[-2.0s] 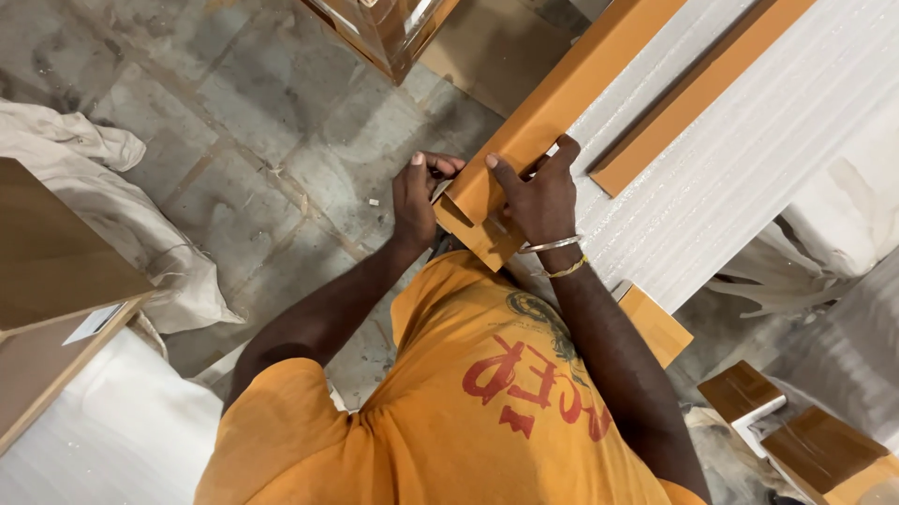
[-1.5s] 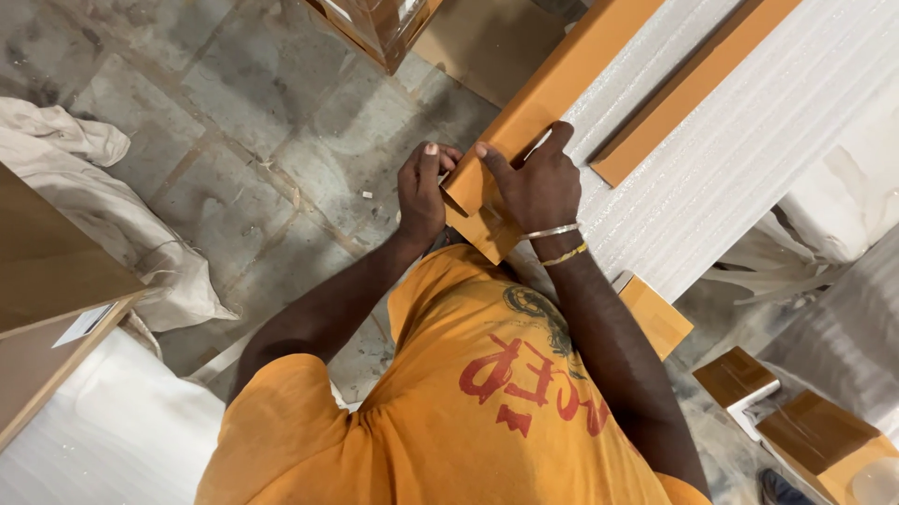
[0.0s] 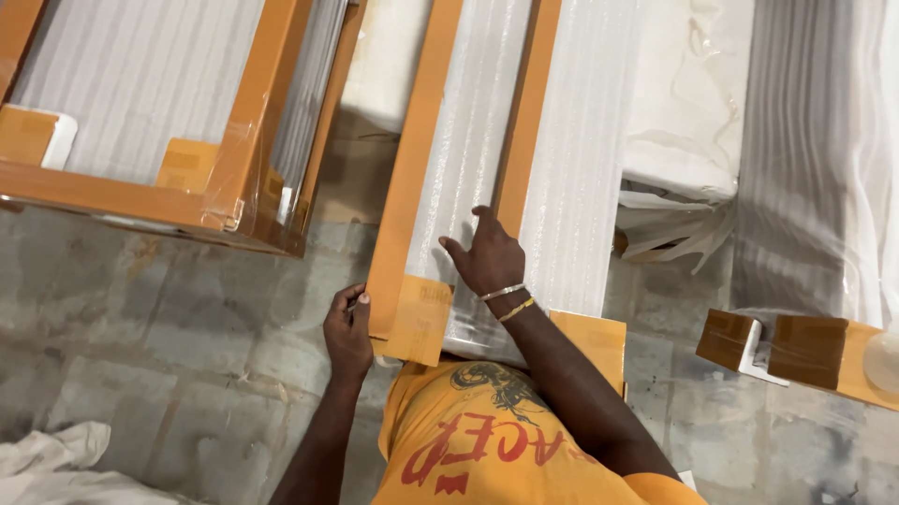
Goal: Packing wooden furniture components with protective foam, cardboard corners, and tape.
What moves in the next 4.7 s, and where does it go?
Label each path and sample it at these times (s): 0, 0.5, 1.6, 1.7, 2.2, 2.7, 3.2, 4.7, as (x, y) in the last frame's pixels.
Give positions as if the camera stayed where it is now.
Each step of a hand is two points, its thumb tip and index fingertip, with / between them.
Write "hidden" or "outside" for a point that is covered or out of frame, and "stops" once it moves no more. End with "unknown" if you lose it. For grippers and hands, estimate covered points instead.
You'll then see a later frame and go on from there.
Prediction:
long orange cardboard edge protector: (527, 119) (533, 113) (625, 200) (624, 203) (623, 196) (636, 204) (638, 211) (601, 287)
left hand: (365, 295)/(366, 287) (361, 292)/(365, 284) (616, 323)/(596, 283) (623, 313)/(593, 272) (634, 305)/(596, 258) (639, 307)/(600, 260) (642, 301)/(604, 255) (615, 309)/(585, 252)
right hand: (443, 238)/(476, 210) (518, 216)/(532, 203) (603, 343)/(612, 338) (602, 347)/(611, 340) (604, 346)/(607, 339) (607, 348)/(611, 343) (611, 343)/(611, 339) (586, 411)/(600, 374)

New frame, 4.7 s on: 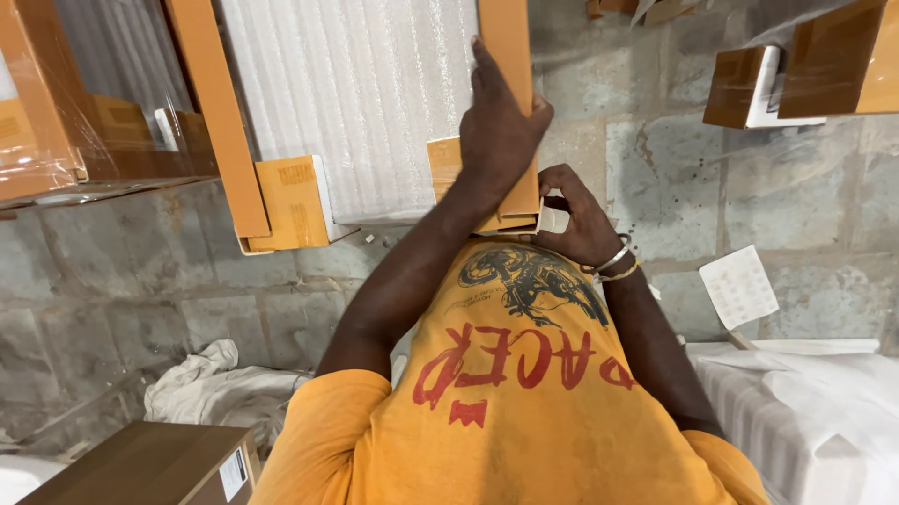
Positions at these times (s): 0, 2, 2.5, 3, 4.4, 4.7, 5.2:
long orange cardboard edge protector: (219, 115) (144, 69) hidden hidden (155, 1) stops
long orange cardboard edge protector: (511, 77) (546, 53) (546, 53) (546, 53) (535, 120) (534, 124) (528, 118)
short orange cardboard edge protector: hidden hidden (495, 179) (435, 157) (417, 185) stops
left hand: (540, 101)/(470, 36) (211, 45)/(206, 27) unknown
right hand: (532, 236)/(537, 191) outside (664, 171)/(662, 171) (577, 148)/(584, 138) (522, 185)/(552, 173) (524, 182)/(548, 176) (512, 184)/(552, 156)

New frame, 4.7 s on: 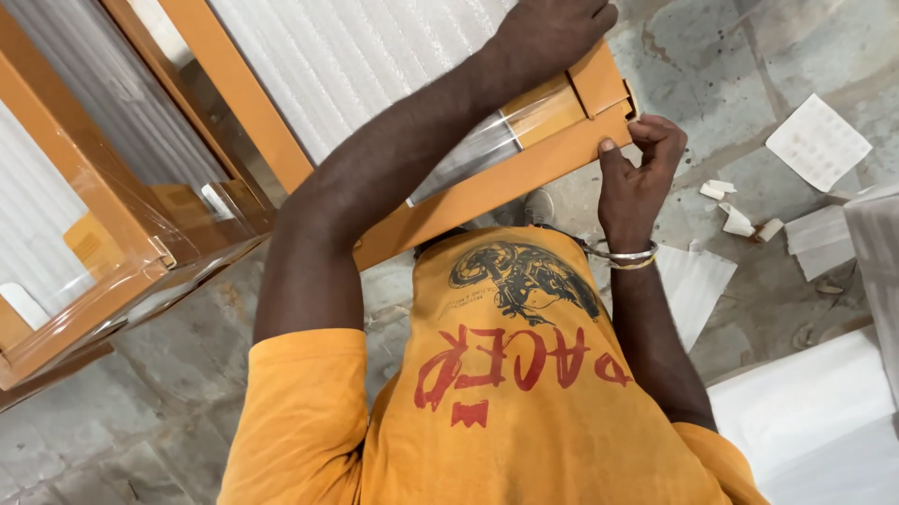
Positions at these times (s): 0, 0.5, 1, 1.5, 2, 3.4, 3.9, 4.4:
long orange cardboard edge protector: (596, 77) (589, 74) (591, 79) outside stops
short orange cardboard edge protector: (492, 187) (485, 191) (482, 184) (492, 183) (452, 192) (469, 201) (453, 234) (480, 189)
left hand: (587, 36)/(598, 19) (578, 41)/(596, 11) (577, 61)/(597, 33) (473, 117)/(478, 69) (278, 268)/(284, 219) (328, 278)/(323, 228) (323, 300)/(343, 246) (279, 288)/(271, 243)
right hand: (605, 144)/(631, 129) (592, 151)/(627, 104) (588, 153)/(629, 94) (572, 169)/(604, 90) (562, 178)/(561, 102) (666, 112)/(665, 56) outside outside

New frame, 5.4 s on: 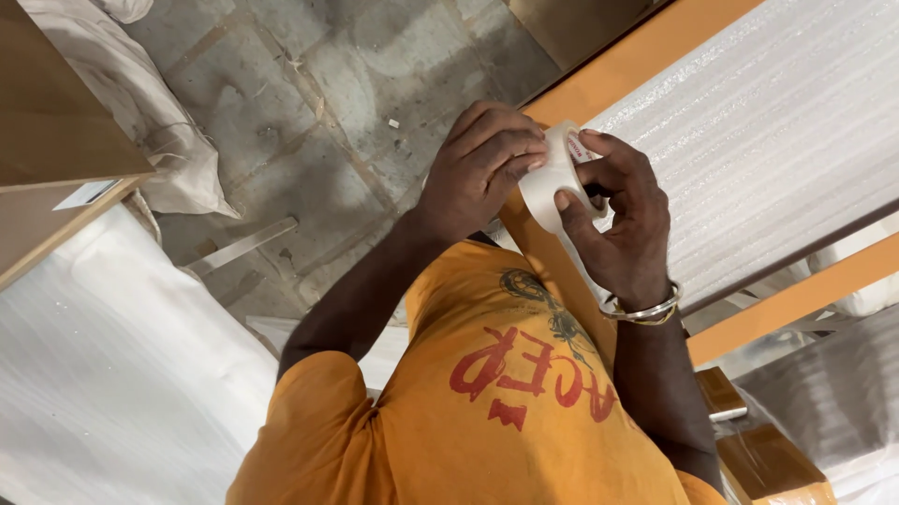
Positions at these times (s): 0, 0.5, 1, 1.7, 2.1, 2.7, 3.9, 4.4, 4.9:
roll of clear packing tape: (562, 175) (564, 201) (556, 190) (554, 190) (485, 179) (497, 192) (623, 377) (586, 339) (584, 338)
left hand: (543, 160)/(538, 145) (548, 167)/(540, 159) (562, 204)/(542, 130) (438, 82)/(434, 94) (481, 156)/(478, 165) (458, 158)/(489, 155) unknown
right hand: (558, 198)/(590, 136) (570, 201)/(593, 153) (580, 174)/(578, 167) (582, 167)/(576, 158) (492, 135)/(482, 134) (503, 153)/(496, 152) (606, 357)/(612, 358) (576, 330)/(580, 333) (575, 326)/(577, 332)

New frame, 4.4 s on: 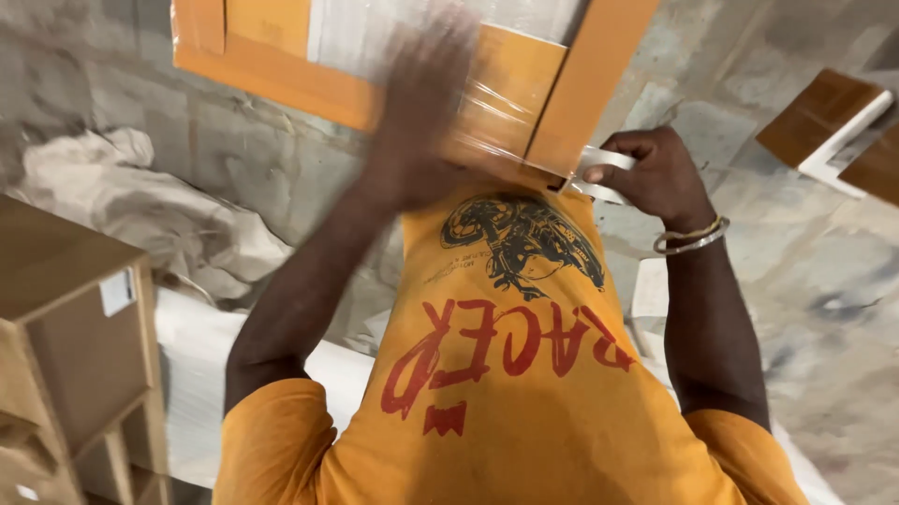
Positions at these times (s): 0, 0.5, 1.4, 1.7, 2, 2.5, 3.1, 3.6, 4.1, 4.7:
roll of clear packing tape: (607, 174) (600, 176) (587, 170) (599, 154) (631, 191) (591, 207) (639, 260) (584, 271) (733, 158) (593, 156)
left hand: (462, 142)/(447, 52) (576, 160)/(626, 101) (569, 182)/(632, 120) (655, 214)/(668, 162) (623, 191)/(621, 141) (585, 164)/(586, 149) (593, 143)/(599, 138) (581, 159)/(583, 161) (420, 169)/(420, 170) (216, 17)/outside
right hand: (584, 174)/(598, 172) (576, 172)/(591, 174) (575, 152)/(586, 153) (603, 139)/(595, 151) (630, 178)/(620, 166) (577, 166)/(578, 142) (607, 265)/(602, 257) (560, 268)/(558, 262) (747, 151)/(764, 127) (584, 145)/(587, 135)

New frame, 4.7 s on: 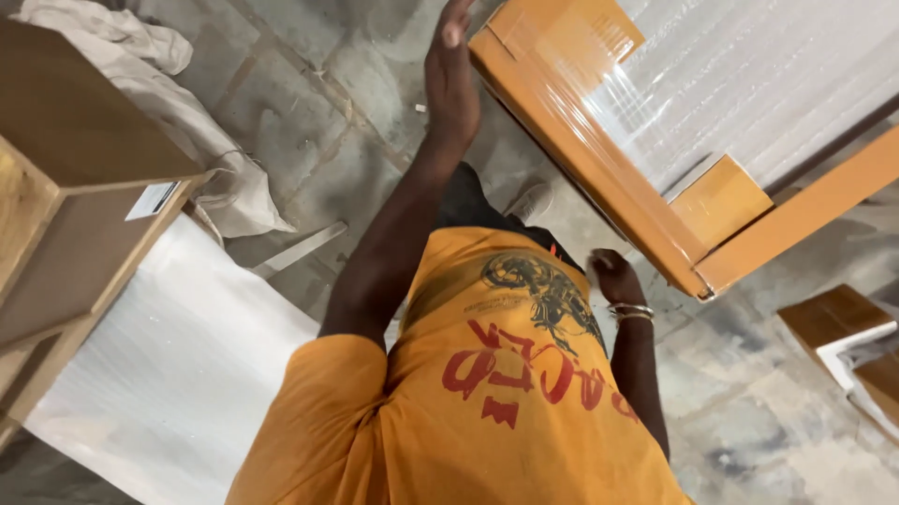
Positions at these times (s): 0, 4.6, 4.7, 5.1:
roll of clear packing tape: (601, 269) (477, 165) (508, 174) (537, 195)
left hand: (449, 42)/outside (483, 88)/(541, 71) (486, 90)/(544, 80) (474, 103)/(537, 79)
right hand: (599, 258)/(601, 251) (439, 158)/(441, 154) (462, 167)/(464, 159) (499, 166)/(501, 157)

